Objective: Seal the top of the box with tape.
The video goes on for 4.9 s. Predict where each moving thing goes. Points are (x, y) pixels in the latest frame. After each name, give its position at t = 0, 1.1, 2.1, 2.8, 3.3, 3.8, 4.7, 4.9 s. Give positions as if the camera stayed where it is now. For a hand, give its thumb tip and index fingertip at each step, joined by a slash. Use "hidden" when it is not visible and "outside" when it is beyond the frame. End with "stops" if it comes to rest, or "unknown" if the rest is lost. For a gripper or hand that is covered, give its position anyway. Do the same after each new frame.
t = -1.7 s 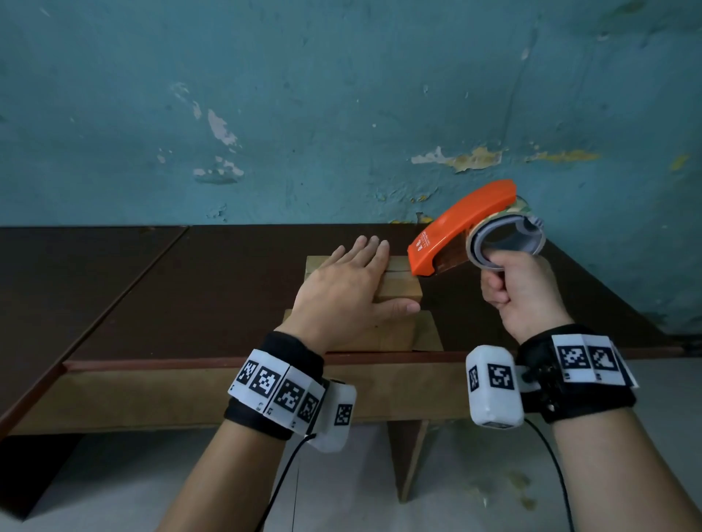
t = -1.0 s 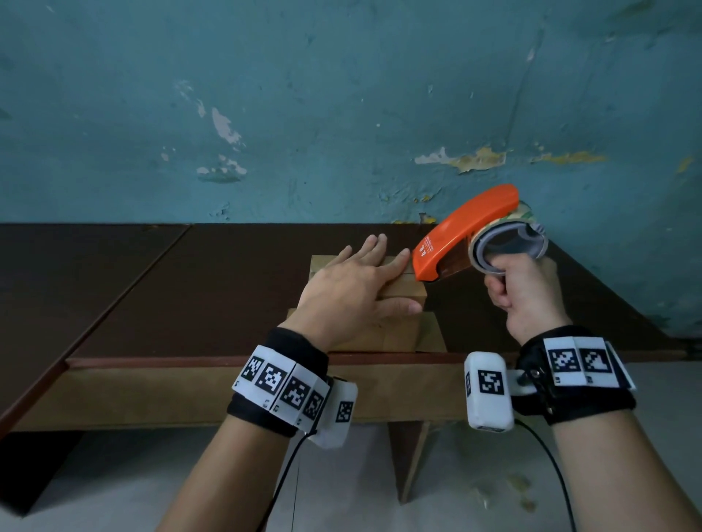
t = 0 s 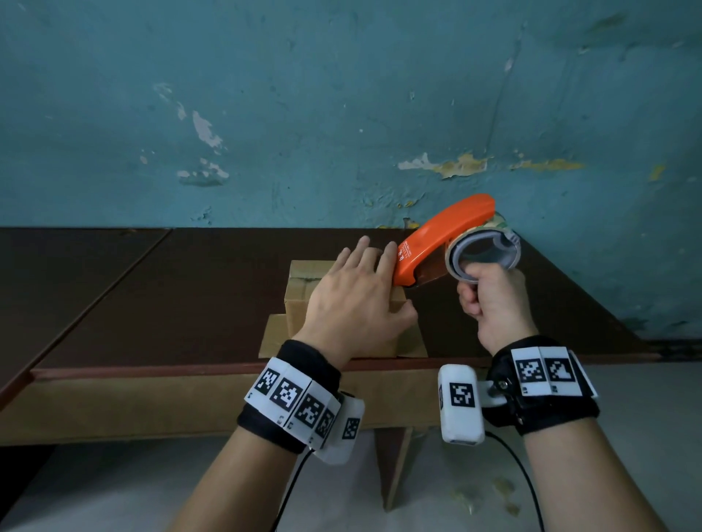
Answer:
brown cardboard box: (343, 306) (295, 310) stops
orange tape dispenser: (463, 240) (411, 238) (436, 235) (441, 242) (443, 244) (454, 250) (441, 262) (442, 262)
left hand: (411, 298)/(391, 239) (362, 296)/(346, 238) (360, 294)/(345, 248) (360, 291)/(343, 243) (360, 292)/(342, 244) (360, 291)/(342, 246) (364, 294)/(352, 246) (368, 294)/(350, 244)
right hand: (465, 267)/(461, 262) (415, 248)/(411, 265) (437, 264)/(433, 264) (445, 269)/(441, 264) (448, 273)/(442, 268) (463, 279)/(462, 278) (458, 288)/(452, 288) (458, 287)/(454, 277)

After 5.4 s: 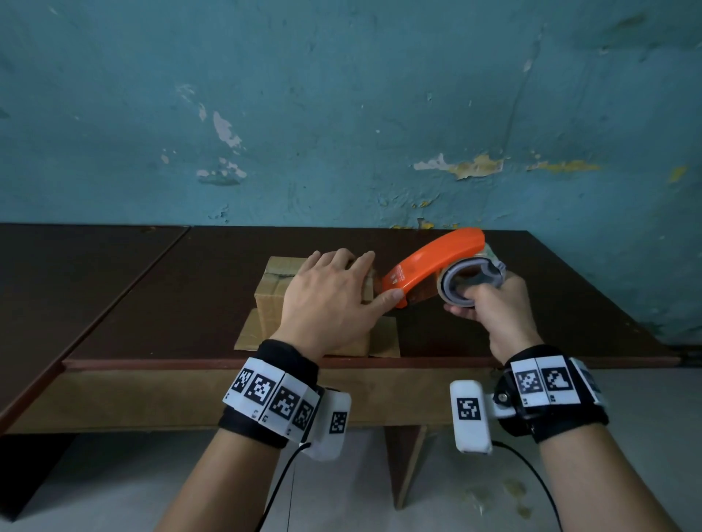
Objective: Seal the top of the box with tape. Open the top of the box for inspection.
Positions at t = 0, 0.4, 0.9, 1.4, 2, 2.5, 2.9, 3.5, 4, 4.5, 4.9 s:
orange tape dispenser: (448, 269) (454, 267) (430, 263) (413, 266) (451, 271) (478, 271) (447, 273) (395, 273) (376, 296) (436, 274) (437, 288)
left hand: (402, 289)/(370, 248) (398, 310)/(359, 241) (397, 312)/(390, 244) (395, 312)/(391, 246) (388, 307)/(372, 242) (384, 304)/(371, 246) (384, 308)/(371, 245) (387, 321)/(368, 246) (390, 332)/(364, 247) stops
right hand: (461, 289)/(460, 269) (470, 286)/(467, 262) (448, 279)/(464, 231) (436, 224)/(447, 232) (486, 235)/(492, 245) (504, 239)/(511, 245) (468, 245)/(473, 231) (424, 245)/(423, 224) (381, 283)/(381, 266) (442, 264)/(457, 241) (424, 298)/(441, 271)

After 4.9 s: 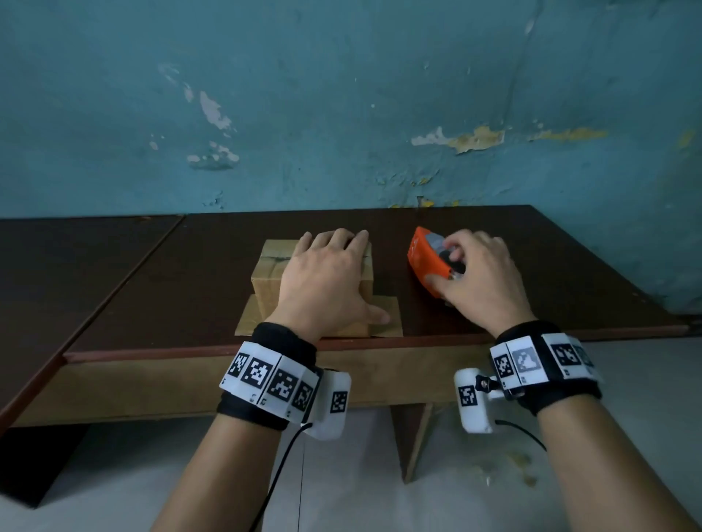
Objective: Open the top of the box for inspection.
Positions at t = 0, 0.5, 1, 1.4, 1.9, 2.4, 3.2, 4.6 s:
brown cardboard box: (315, 286) (315, 286) (315, 286) (315, 286) (314, 284) (294, 257) (339, 260) (342, 276)
left hand: (392, 314)/(366, 224) (375, 331)/(364, 229) (375, 332)/(364, 229) (377, 331)/(364, 227) (380, 330)/(364, 227) (367, 282)/(331, 185) (279, 234)/(300, 237) (293, 227)/(306, 240)
right hand: (426, 276)/(442, 248) (379, 250)/(363, 247) (378, 270)/(361, 282) (372, 281)/(362, 287) (375, 279)/(361, 286) (408, 245)/(384, 253) (409, 218)/(404, 215) (389, 223)/(381, 228)

